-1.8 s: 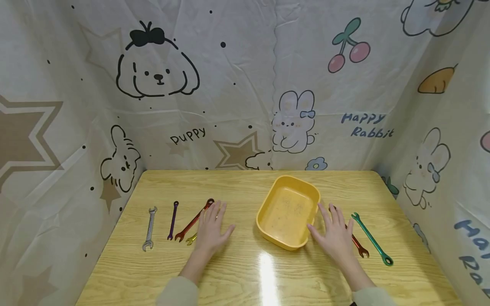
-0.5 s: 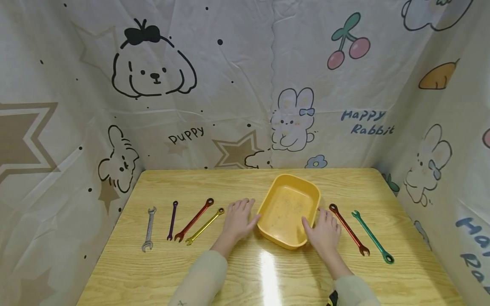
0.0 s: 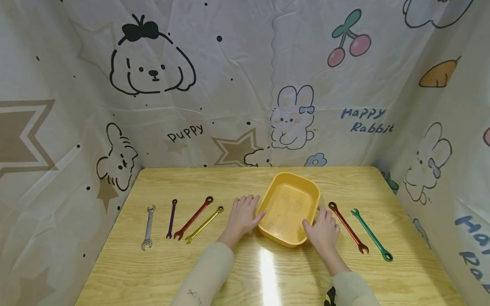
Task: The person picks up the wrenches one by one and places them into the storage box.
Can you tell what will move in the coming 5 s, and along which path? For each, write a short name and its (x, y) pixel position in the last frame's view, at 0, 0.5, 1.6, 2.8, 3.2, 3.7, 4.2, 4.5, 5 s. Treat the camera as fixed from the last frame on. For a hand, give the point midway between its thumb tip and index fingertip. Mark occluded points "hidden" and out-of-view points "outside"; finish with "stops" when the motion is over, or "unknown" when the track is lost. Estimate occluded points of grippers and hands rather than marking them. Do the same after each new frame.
yellow plastic storage box: (289, 210) (289, 210) (287, 209) (281, 210) (279, 211) (278, 213) (277, 215) stops
left hand: (261, 203) (263, 199) (261, 200) (255, 207) (253, 210) (251, 214) (250, 218) stops
right hand: (309, 211) (309, 213) (308, 212) (303, 208) (301, 208) (298, 208) (297, 208) stops

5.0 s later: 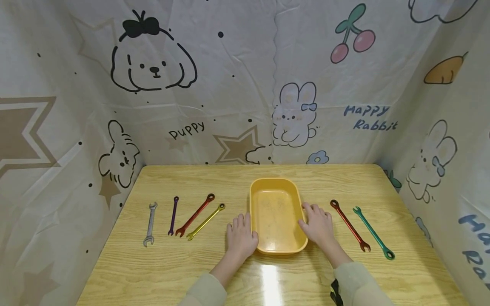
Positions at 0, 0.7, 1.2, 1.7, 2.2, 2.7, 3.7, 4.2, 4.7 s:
right hand: (298, 209) (298, 210) (298, 210) (298, 210) (298, 209) (299, 207) (311, 207) (324, 209) (333, 212)

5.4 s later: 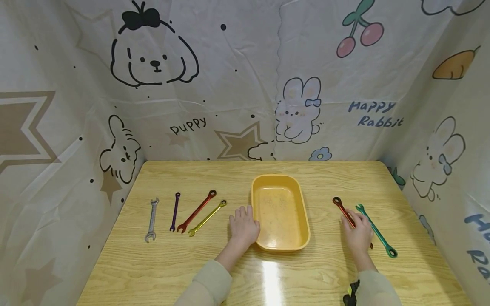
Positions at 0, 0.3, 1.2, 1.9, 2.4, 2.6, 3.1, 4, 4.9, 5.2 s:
red combination wrench: (353, 223) (353, 223) (353, 223) (353, 223) (353, 223) (352, 223) (352, 223) (351, 223) (343, 215) (339, 211)
right hand: (341, 212) (342, 212) (341, 212) (344, 211) (344, 212) (344, 212) (343, 212) (342, 212) (334, 203) (331, 199)

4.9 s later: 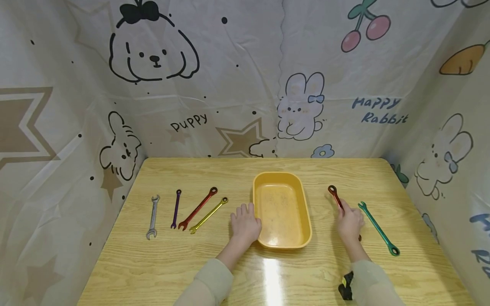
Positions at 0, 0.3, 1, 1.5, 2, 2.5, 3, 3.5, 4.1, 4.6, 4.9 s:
red combination wrench: (345, 213) (341, 209) (332, 202) (323, 200) (312, 199) (304, 200) (297, 200) (292, 201) (285, 205) stops
right hand: (336, 201) (333, 197) (323, 191) (313, 189) (303, 189) (295, 190) (288, 190) (282, 191) (276, 196) (275, 199) (274, 199)

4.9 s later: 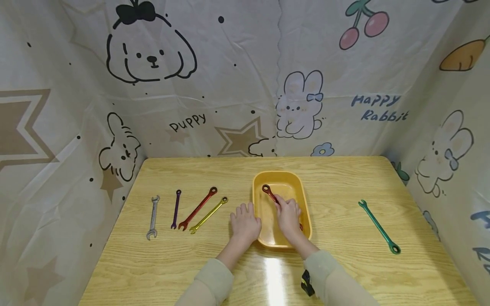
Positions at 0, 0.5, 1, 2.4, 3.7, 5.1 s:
right hand: (273, 198) (275, 200) (274, 201) (272, 202) (275, 201) (286, 200)

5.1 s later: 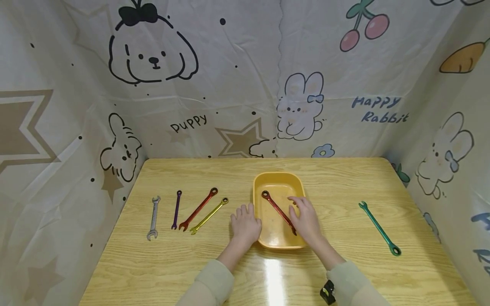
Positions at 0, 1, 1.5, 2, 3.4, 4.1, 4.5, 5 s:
right hand: (287, 201) (306, 198) (318, 198) (328, 198) (352, 202) (361, 206) (364, 208) (366, 211)

